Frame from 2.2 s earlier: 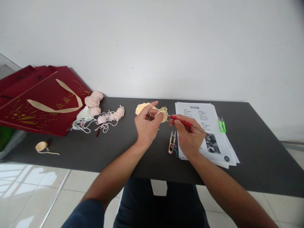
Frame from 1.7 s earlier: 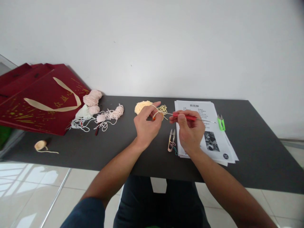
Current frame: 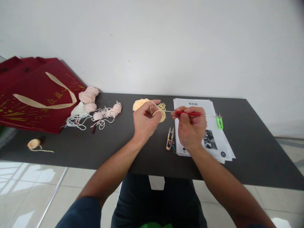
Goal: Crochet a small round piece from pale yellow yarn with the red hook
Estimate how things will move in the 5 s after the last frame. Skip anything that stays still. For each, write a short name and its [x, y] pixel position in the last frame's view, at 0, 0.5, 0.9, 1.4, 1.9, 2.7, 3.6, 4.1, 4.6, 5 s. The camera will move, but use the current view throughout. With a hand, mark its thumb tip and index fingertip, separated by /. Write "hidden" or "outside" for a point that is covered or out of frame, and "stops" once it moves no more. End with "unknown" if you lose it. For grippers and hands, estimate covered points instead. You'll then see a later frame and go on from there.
red crochet hook: [189, 114] [187, 120] [177, 127] [181, 116] [187, 117] [185, 110] [176, 125] [186, 110] [190, 111] [190, 113]
small round crocheted piece: [161, 115] [160, 113] [159, 112] [162, 113] [160, 116] [163, 116] [160, 114] [159, 115] [151, 116] [156, 113]
left hand: [160, 112]/[161, 102] [160, 110]/[158, 101] [159, 107]/[154, 99] [163, 109]/[160, 98] [162, 112]/[159, 98] [163, 113]/[165, 105] [164, 108]/[160, 96] [164, 112]/[162, 99] [156, 114]/[161, 105] [161, 110]/[159, 100]
right hand: [182, 112]/[187, 111] [178, 117]/[180, 116] [168, 124]/[166, 120] [174, 115]/[175, 111] [178, 115]/[180, 115] [182, 109]/[186, 109] [166, 123]/[167, 118] [182, 110]/[184, 109] [186, 110]/[187, 111] [185, 112]/[187, 112]

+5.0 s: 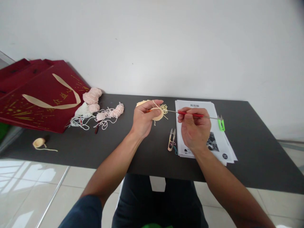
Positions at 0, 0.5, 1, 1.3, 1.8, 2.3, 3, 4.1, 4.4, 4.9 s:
red crochet hook: [192, 115] [192, 115] [192, 115] [192, 115] [191, 115] [191, 116] [187, 113] [186, 112] [188, 117] [180, 128]
left hand: [163, 111]/[161, 102] [164, 111]/[161, 106] [163, 111]/[161, 107] [163, 111]/[161, 107] [163, 112]/[161, 108] [162, 112]/[162, 108] [162, 111]/[159, 95] [161, 111]/[156, 93] [161, 111]/[157, 94] [158, 109]/[154, 97]
right hand: [187, 114]/[189, 113] [186, 114]/[188, 113] [185, 114]/[189, 113] [186, 114]/[189, 113] [185, 115]/[188, 114] [183, 115]/[187, 114] [183, 112]/[185, 111] [184, 111]/[186, 112] [183, 115]/[186, 114] [171, 125]/[171, 120]

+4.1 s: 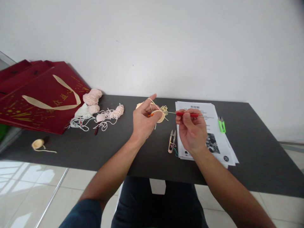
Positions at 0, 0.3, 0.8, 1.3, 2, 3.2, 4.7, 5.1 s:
red crochet hook: [187, 114] [189, 118] [181, 129] [179, 128] [191, 119] [183, 119] [190, 118] [186, 115]
left hand: [162, 113]/[157, 94] [162, 112]/[158, 96] [159, 110]/[155, 99] [163, 110]/[158, 98] [163, 116]/[162, 100] [167, 112]/[163, 99] [159, 118]/[164, 107] [159, 118]/[164, 110]
right hand: [185, 113]/[187, 113] [183, 117]/[186, 116] [172, 127]/[171, 122] [170, 126]/[170, 121] [182, 117]/[186, 118] [176, 118]/[176, 113] [183, 118]/[187, 117] [184, 115]/[187, 114]

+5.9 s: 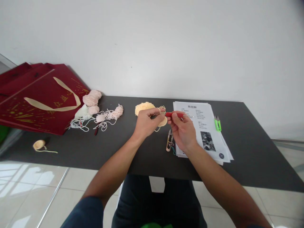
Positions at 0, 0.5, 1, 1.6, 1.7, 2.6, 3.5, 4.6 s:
red crochet hook: [174, 115] [175, 121] [159, 135] [141, 129] [138, 124] [129, 109] [150, 109] [129, 112]
small round crocheted piece: [162, 120] [163, 130] [146, 140] [128, 135] [126, 130] [121, 116] [138, 114] [121, 115]
pale yellow yarn ball: [144, 108] [144, 108] [144, 108] [150, 115] [157, 112] [185, 109] [169, 111] [169, 111]
left hand: [164, 115]/[165, 110] [163, 123]/[166, 123] [150, 135]/[149, 134] [134, 130]/[134, 129] [131, 125]/[132, 123] [126, 109]/[126, 110] [144, 108]/[145, 108] [126, 108]/[130, 111]
right hand: [173, 113]/[173, 113] [193, 104]/[181, 106] [162, 117]/[160, 115] [158, 110]/[154, 107] [166, 110]/[162, 106] [189, 106]/[186, 104] [164, 117]/[162, 119] [185, 105]/[182, 103]

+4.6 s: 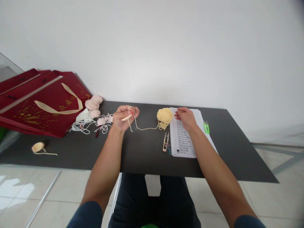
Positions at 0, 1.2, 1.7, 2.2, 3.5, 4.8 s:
red crochet hook: [133, 115] [172, 116] [173, 117] [178, 118] [171, 129] [179, 117]
small round crocheted piece: [126, 118] [158, 120] [158, 120] [157, 120] [157, 118] [155, 123]
left hand: [131, 111]/[133, 114] [162, 118]/[160, 109] [160, 118]/[158, 110] [158, 118]/[158, 110] [158, 114]/[154, 106] [158, 120]/[160, 114]
right hand: [179, 111]/[176, 109] [168, 116]/[168, 114] [170, 115]/[170, 115] [173, 117]/[175, 117] [163, 124]/[162, 121] [172, 117]/[175, 117]

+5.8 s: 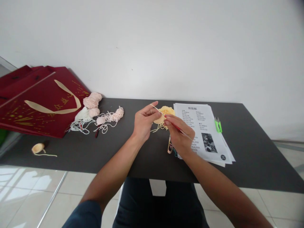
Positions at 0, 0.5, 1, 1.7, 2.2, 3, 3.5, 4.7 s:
red crochet hook: [175, 126] [178, 117] [183, 117] [183, 118] [177, 114] [180, 117] [183, 118] [179, 119]
small round crocheted piece: [159, 118] [157, 119] [155, 120] [150, 124] [159, 119] [160, 118] [157, 118] [160, 116]
left hand: [163, 113]/[158, 102] [161, 114]/[160, 102] [160, 117]/[160, 103] [154, 121]/[165, 114] [163, 115]/[163, 108] [161, 116]/[158, 102] [159, 114]/[156, 102] [161, 113]/[158, 102]
right hand: [166, 122]/[166, 118] [172, 116]/[172, 113] [175, 116]/[179, 115] [178, 119]/[180, 117] [175, 113]/[175, 112] [174, 115]/[177, 115] [175, 117]/[179, 116] [172, 118]/[173, 115]

